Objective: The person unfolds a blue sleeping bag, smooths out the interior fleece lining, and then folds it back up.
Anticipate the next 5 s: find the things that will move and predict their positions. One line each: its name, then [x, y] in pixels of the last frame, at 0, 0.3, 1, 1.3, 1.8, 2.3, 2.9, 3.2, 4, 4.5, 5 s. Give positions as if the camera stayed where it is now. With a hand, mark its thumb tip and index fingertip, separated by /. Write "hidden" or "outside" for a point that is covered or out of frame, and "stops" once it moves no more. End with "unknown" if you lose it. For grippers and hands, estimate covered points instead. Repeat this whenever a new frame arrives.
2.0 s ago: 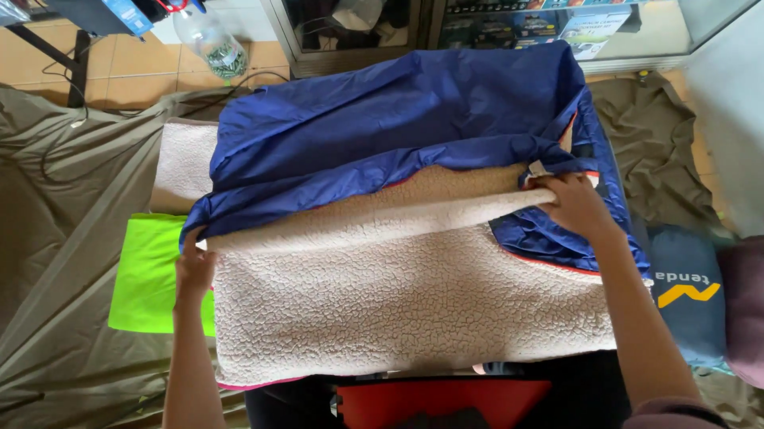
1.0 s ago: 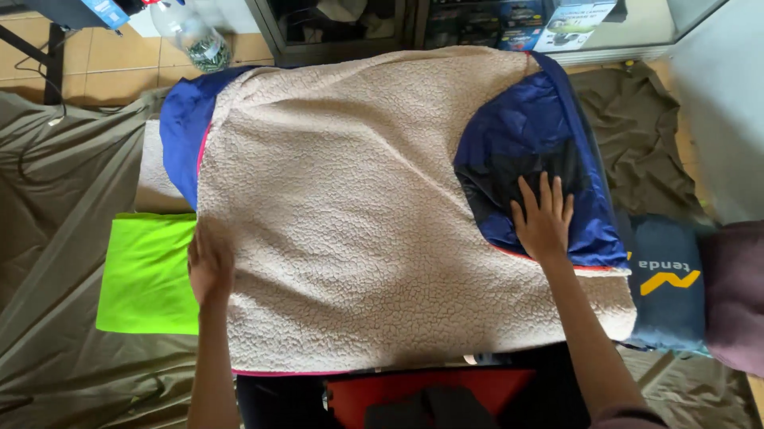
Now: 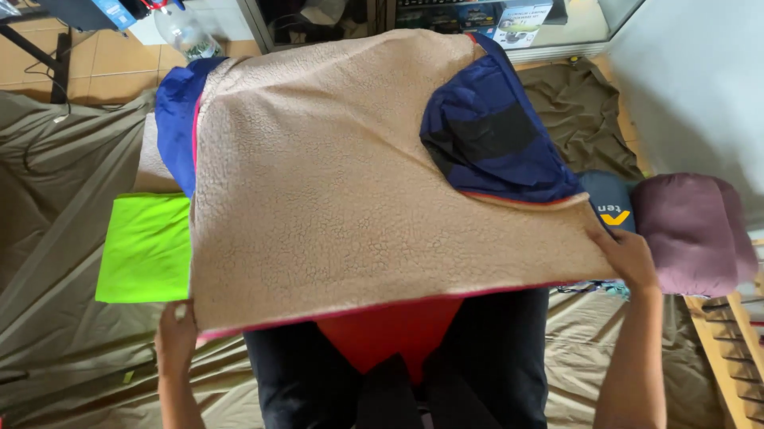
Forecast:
blue sleeping bag with cream fleece lining: [370, 191] [375, 221] [390, 205] [400, 190] [404, 181] [406, 180] [409, 176] [421, 175] [430, 180] [408, 169] [394, 161]
left hand: [191, 304]/[191, 303] [223, 376]/[231, 367] [404, 208]/[404, 197] [469, 139]/[452, 132] [518, 188]/[515, 163] [508, 198]/[512, 184] [508, 198]/[512, 185] [510, 195]/[517, 180] [376, 151]/[372, 129] [357, 148]/[360, 161] [194, 129]/[193, 134]
right hand: [590, 229]/[595, 242] [590, 295]/[606, 303] [516, 237]/[512, 227] [558, 209]/[552, 205] [536, 225]/[535, 220] [576, 178]/[594, 164] [561, 163]/[571, 157] [583, 144]/[578, 152] [723, 123]/[726, 110] [622, 143]/[647, 117] [493, 48]/[503, 37]

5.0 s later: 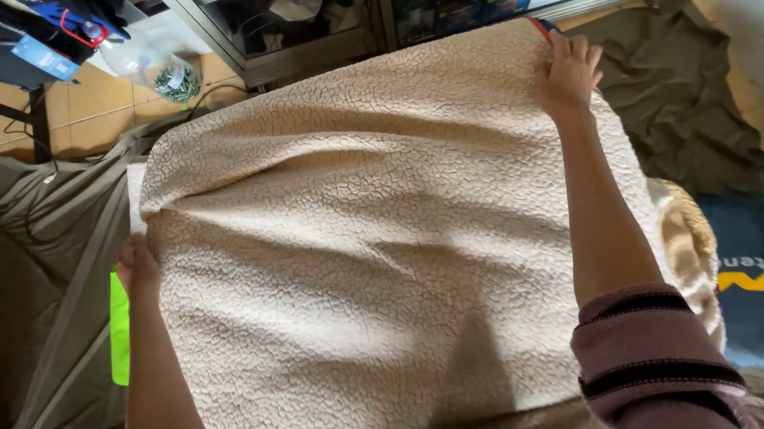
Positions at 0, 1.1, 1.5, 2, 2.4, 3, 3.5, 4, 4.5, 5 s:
blue sleeping bag with cream fleece lining: [400, 244] [396, 309] [393, 315] [418, 397] [389, 393] [394, 399] [392, 399] [393, 401] [401, 348] [397, 417]
left hand: [135, 237]/[141, 234] [287, 390]/[261, 360] outside outside outside outside outside outside [180, 397]/[181, 398] outside
right hand: [537, 56]/[552, 35] [519, 341]/[514, 312] [657, 412]/[659, 399] outside outside outside outside [520, 426]/[523, 385] [659, 289]/[652, 291] [757, 347]/[751, 354]

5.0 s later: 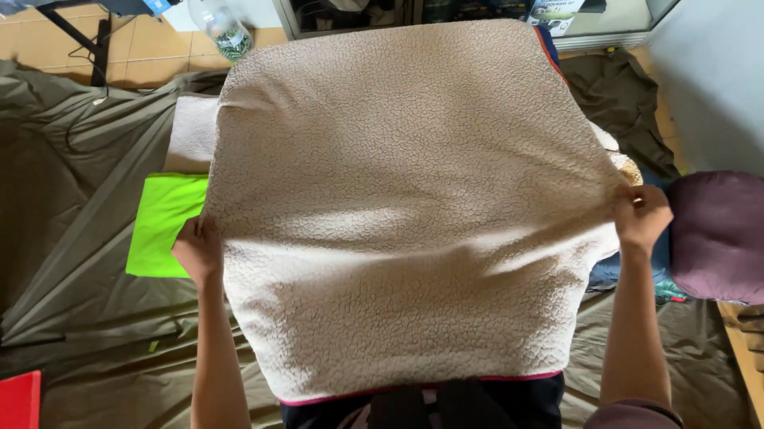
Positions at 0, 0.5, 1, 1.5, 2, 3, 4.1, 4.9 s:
blue sleeping bag with cream fleece lining: [406, 214] [402, 212] [404, 207] [406, 206] [404, 205] [403, 193] [421, 187] [425, 214]
left hand: [207, 221]/[208, 235] [211, 338]/[217, 353] [320, 294]/[305, 278] [313, 294]/[290, 277] [364, 260]/[356, 232] [364, 259]/[358, 232] [225, 203]/[225, 214] [203, 305]/[202, 321]
right hand: [628, 191]/[625, 198] [666, 283]/[664, 288] [535, 265]/[546, 259] [560, 265]/[582, 262] [519, 208]/[518, 207] [601, 193]/[590, 191] [613, 161]/[612, 158] [706, 241]/[717, 267]

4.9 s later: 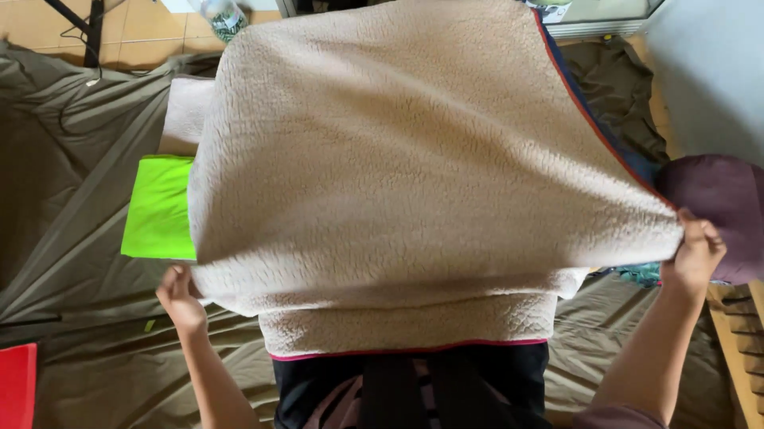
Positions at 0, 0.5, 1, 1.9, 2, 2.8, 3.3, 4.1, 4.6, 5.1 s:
blue sleeping bag with cream fleece lining: [406, 185] [394, 189] [397, 184] [396, 180] [396, 178] [393, 156] [405, 149] [416, 181] [403, 227] [403, 217]
left hand: [185, 273]/[184, 288] [282, 263]/[275, 252] [287, 269]/[270, 251] [325, 226]/[310, 213] [355, 220]/[349, 203] [215, 175]/[212, 177] [216, 157]/[219, 163] [205, 172]/[206, 189] [230, 292]/[233, 305] [346, 267]/[344, 246]
right hand: [682, 214]/[691, 239] [524, 217]/[543, 209] [523, 224]/[537, 204] [507, 198]/[523, 186] [469, 205]/[474, 188] [553, 120]/[557, 114] [596, 115]/[613, 104] [663, 139]/[658, 145] [663, 270]/[664, 263] [456, 269]/[452, 245]

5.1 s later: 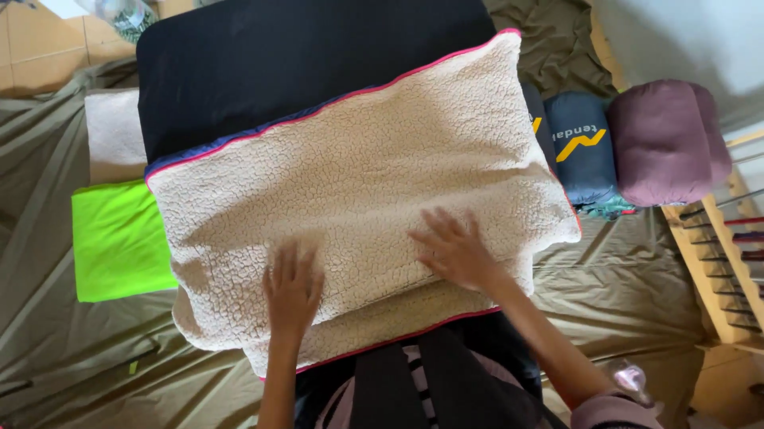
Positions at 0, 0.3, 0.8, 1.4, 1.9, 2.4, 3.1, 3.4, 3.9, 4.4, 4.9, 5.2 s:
blue sleeping bag with cream fleece lining: [364, 209] [367, 208] [364, 207] [369, 214] [373, 210] [380, 202] [371, 221] [375, 228] [378, 252] [388, 268] [388, 268] [379, 266]
left hand: [316, 273]/[309, 252] [289, 285]/[274, 264] [283, 285]/[268, 264] [337, 247]/[317, 234] [264, 272]/[235, 259] [332, 201]/[307, 181] [162, 248]/[176, 262] [161, 252]/[184, 272] [98, 298]/[117, 305] [212, 301]/[184, 299] [272, 282]/[257, 264] [257, 286]/[232, 270]
right hand: [429, 251]/[420, 228] [550, 201]/[551, 204] [373, 281]/[365, 249] [494, 192]/[510, 179] [514, 184]/[526, 181] [364, 186]/[368, 163] [532, 131]/[523, 134] [535, 138]/[551, 154] [632, 140]/[637, 130] [534, 197]/[555, 185] [481, 222]/[494, 202] [522, 203]/[529, 194]

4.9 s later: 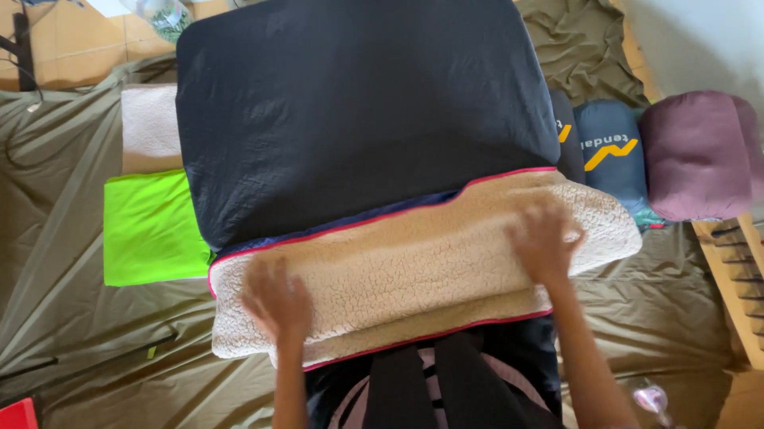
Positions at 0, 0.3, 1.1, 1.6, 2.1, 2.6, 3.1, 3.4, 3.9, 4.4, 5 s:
blue sleeping bag with cream fleece lining: [412, 268] [403, 265] [406, 278] [405, 279] [407, 276] [408, 275] [404, 276] [407, 275] [415, 281] [407, 281] [405, 288]
left hand: [298, 276]/[284, 258] [283, 279]/[260, 262] [462, 235]/[462, 204] [502, 239]/[493, 226] [503, 231]/[501, 234] [510, 234]/[504, 237] [502, 234]/[495, 238] [511, 228]/[503, 230] [414, 250]/[409, 233] [212, 284]/[219, 287] [163, 321]/[183, 320]
right hand: [507, 226]/[521, 207] [550, 209]/[557, 201] [507, 234]/[511, 228] [519, 249]/[520, 241] [512, 239]/[515, 234] [515, 236]/[513, 240] [583, 242]/[579, 242] [653, 258]/[643, 253] [522, 219]/[521, 213] [571, 202]/[564, 195] [647, 200]/[625, 200]

